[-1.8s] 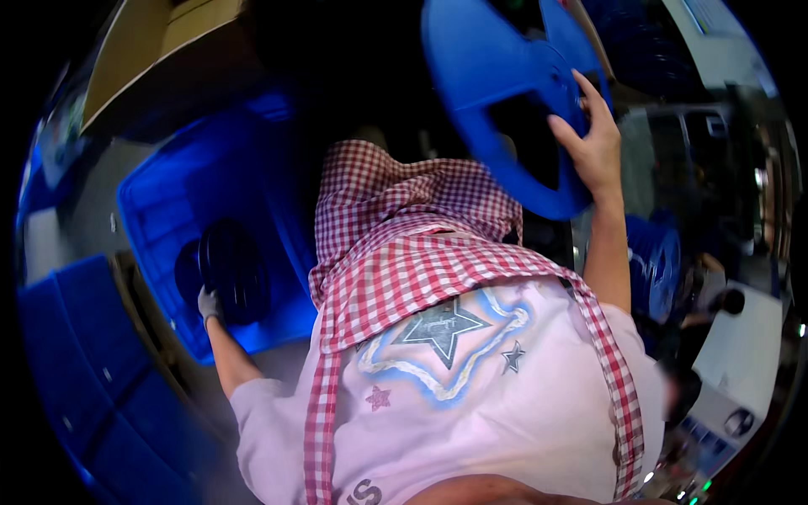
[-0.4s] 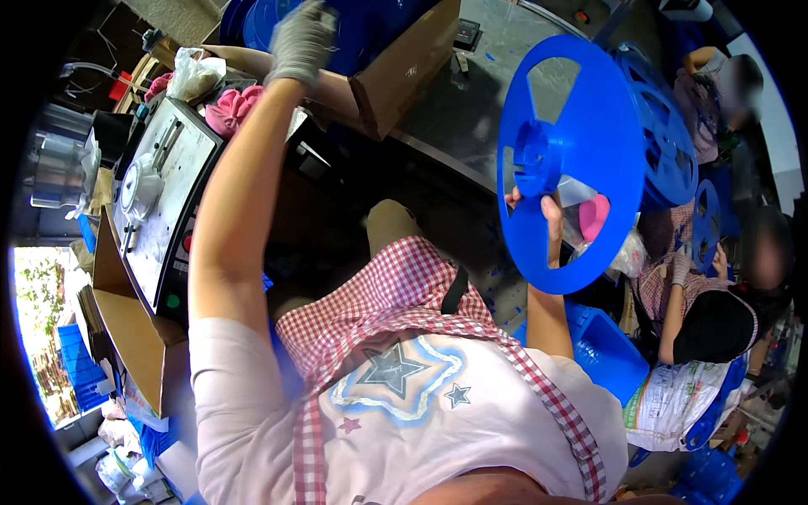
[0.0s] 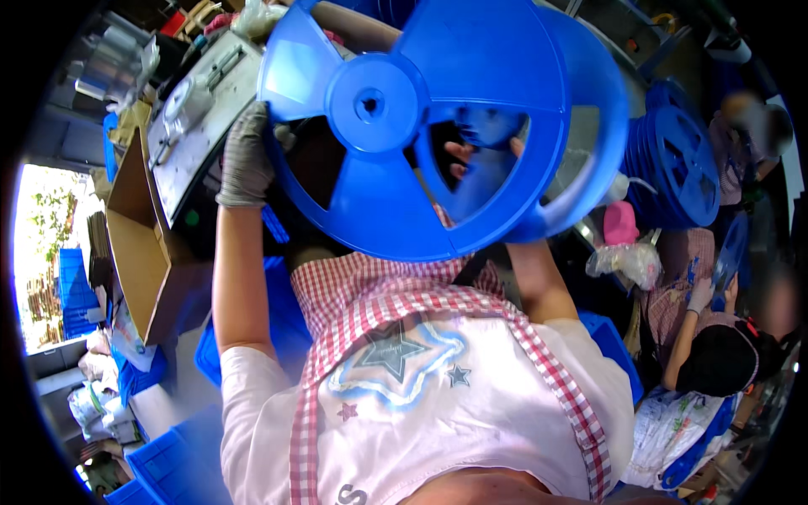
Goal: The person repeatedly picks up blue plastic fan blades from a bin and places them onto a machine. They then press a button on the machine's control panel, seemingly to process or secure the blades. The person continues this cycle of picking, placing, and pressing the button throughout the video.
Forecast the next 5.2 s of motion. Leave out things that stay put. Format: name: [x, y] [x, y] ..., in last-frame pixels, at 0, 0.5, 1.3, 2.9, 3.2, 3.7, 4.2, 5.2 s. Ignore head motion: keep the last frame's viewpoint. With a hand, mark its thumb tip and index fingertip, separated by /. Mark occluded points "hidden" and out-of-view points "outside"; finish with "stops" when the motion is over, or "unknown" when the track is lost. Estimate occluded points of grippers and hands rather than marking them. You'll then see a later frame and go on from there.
blue plastic reel half: [524, 126] [421, 164] [339, 172] [166, 77] [153, 99] [160, 85] [167, 86] [136, 122]
blue plastic reel half: [391, 107] [351, 173] [301, 207] [181, 88] [167, 108] [173, 95] [178, 98] [150, 129]
left hand: [259, 104]/[269, 104] [347, 243]/[306, 193] [296, 236]/[268, 200] [146, 151]/[143, 134] [138, 181]/[130, 162] [144, 183]/[145, 165] [187, 214]/[145, 208] [152, 179]/[129, 157]
right hand: [512, 142]/[477, 131] [349, 206]/[342, 177] [308, 217]/[302, 177] [165, 64]/[163, 37] [145, 91]/[141, 62] [149, 71]/[156, 37] [313, 58]/[291, 13] outside

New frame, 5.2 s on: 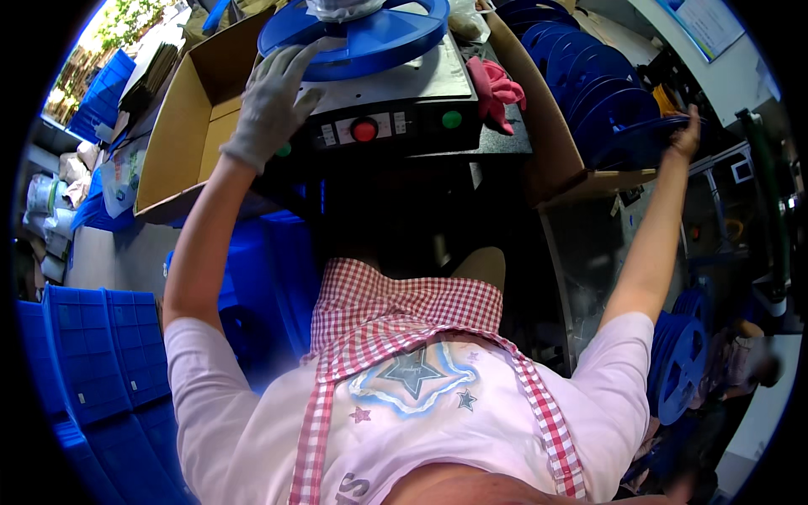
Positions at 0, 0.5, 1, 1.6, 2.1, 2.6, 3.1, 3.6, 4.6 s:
blue plastic reel half: [353, 25] [359, 19] [170, 308] [241, 345] [247, 340] stops
blue plastic reel half: [356, 44] [362, 35] [173, 318] [233, 348] [229, 336] stops
pair of blue plastic reel halves: [638, 139] [688, 183] [608, 187] [444, 214] [440, 226] [396, 239] [433, 244] [492, 237] [400, 205]
left hand: [316, 82]/[320, 44] [300, 31]/[308, 20] [141, 305]/[140, 300] [219, 358]/[211, 351] [362, 219]/[348, 198] [299, 243]/[313, 232] [403, 253]/[403, 240] [495, 333]/[498, 272] [400, 238]/[390, 196]
right hand: [689, 108]/[680, 106] [769, 261]/[756, 236] [704, 250]/[687, 215] [523, 200]/[499, 207] [559, 204]/[506, 225] [533, 245]/[532, 234] [430, 286]/[448, 261] [469, 270]/[453, 253] [429, 226]/[431, 201]

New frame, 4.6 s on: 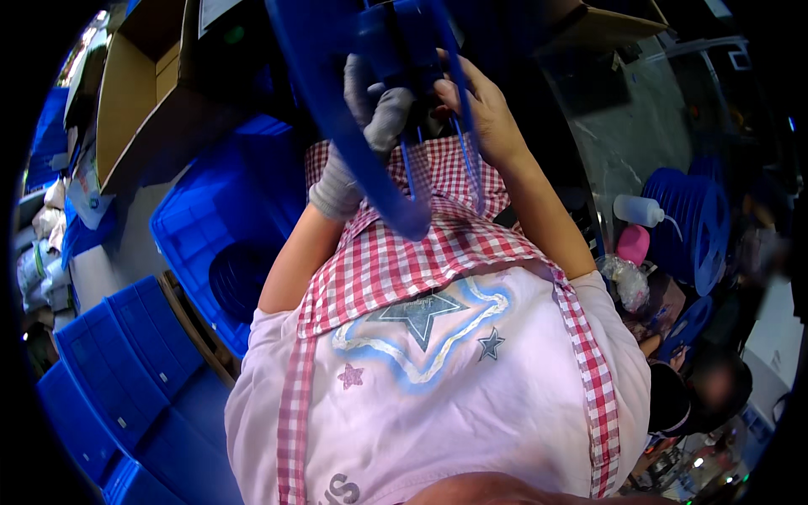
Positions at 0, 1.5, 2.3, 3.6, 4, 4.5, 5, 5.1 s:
pair of blue plastic reel halves: [391, 63] outside outside hidden hidden outside [151, 280] [203, 264]
pair of blue plastic reel halves: hidden hidden hidden outside outside [700, 77] [633, 58] [611, 38]
left hand: [400, 107]/[377, 57] outside outside [192, 32]/[177, 4] outside outside [96, 296]/[96, 282] [167, 284]/[166, 272]
right hand: [439, 80]/[436, 55] outside unknown

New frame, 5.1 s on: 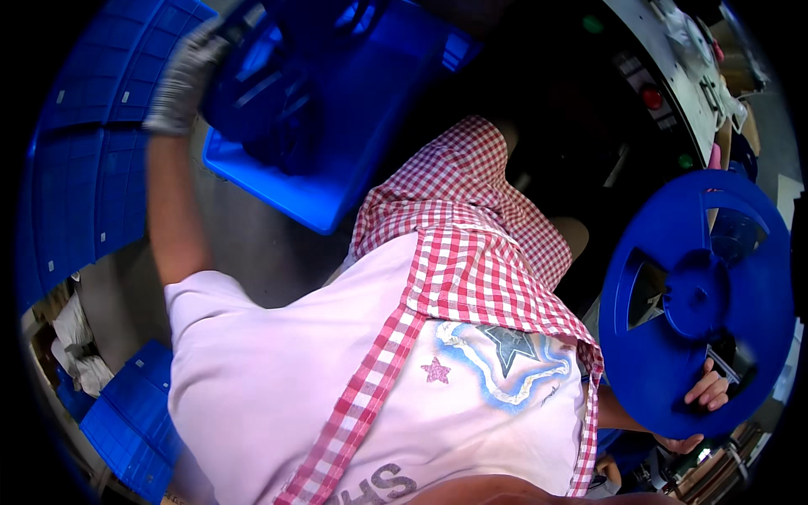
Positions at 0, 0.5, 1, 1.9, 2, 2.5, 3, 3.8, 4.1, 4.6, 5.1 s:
pair of blue plastic reel halves: [284, 63] [269, 113] [303, 121] stops
pair of blue plastic reel halves: [697, 300] [661, 280] [651, 246] [603, 197] [604, 190] [637, 243] [619, 227] [596, 162] [608, 168] [615, 165] [631, 167]
left hand: [226, 36]/[236, 26] [252, 122]/[250, 115] [558, 124]/[563, 50] [607, 217]/[600, 178] [605, 221]/[608, 184] [579, 356]/[615, 325] [591, 239]/[633, 180] [593, 177]/[600, 131] [588, 170]/[593, 109] [609, 182]/[621, 114] [605, 175]/[620, 111]
right hand: [696, 437]/[706, 405] [693, 408]/[697, 375] [689, 363]/[671, 307] [506, 260]/[558, 219] [577, 277]/[612, 243] [605, 283]/[593, 232] [627, 279]/[616, 222] [621, 187]/[628, 158] [625, 184]/[628, 154] [618, 181]/[627, 153] [642, 185]/[643, 155]

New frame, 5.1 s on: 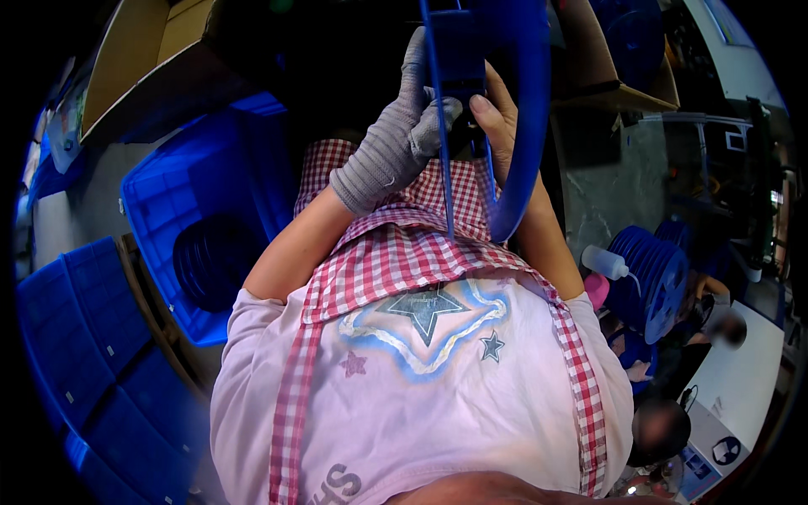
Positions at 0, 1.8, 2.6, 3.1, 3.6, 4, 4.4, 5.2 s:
pair of blue plastic reel halves: [480, 76] outside outside outside outside stops
pair of blue plastic reel halves: hidden hidden hidden hidden [641, 48] [641, 48] [641, 48] [649, 65]
left hand: [449, 116]/[412, 47] outside outside outside [286, 22]/outside [292, 25]/outside [341, 40]/outside [294, 99]/[296, 68]
right hand: [477, 99]/[475, 58] outside outside outside [507, 8]/outside [553, 19]/outside [626, 71]/[643, 63] [625, 24]/[638, 42]

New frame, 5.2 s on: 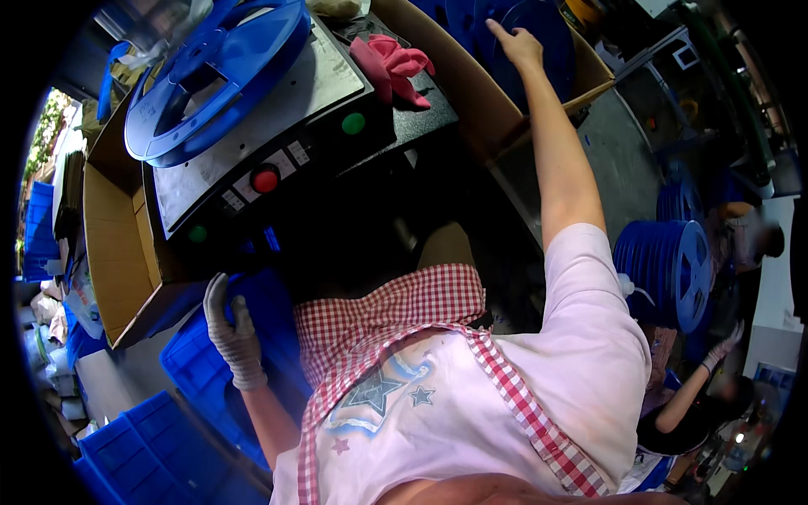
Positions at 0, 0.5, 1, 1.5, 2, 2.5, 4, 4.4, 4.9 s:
pair of blue plastic reel halves: [217, 76] [217, 76] [192, 96] [197, 392] [270, 393] [264, 425] hidden hidden hidden
pair of blue plastic reel halves: [533, 53] [531, 33] [629, 75] [571, 181] [412, 243] [324, 330] [402, 265] [448, 303] [344, 280]
left hand: [237, 297]/[225, 276] [172, 206]/[167, 187] [176, 130]/[177, 111] [155, 439]/[146, 417] [257, 394]/[252, 391] [278, 308]/[232, 290] [431, 351]/[419, 321] [431, 354]/[434, 301] [331, 302]/[302, 246]
right hand: [488, 25]/[517, 30] [503, 15]/[530, 6] [703, 145]/[717, 110] [691, 272]/[712, 198] [600, 267]/[565, 162] [537, 296]/[462, 262] [408, 292]/[412, 254] [415, 257]/[416, 214] [381, 281]/[381, 219]

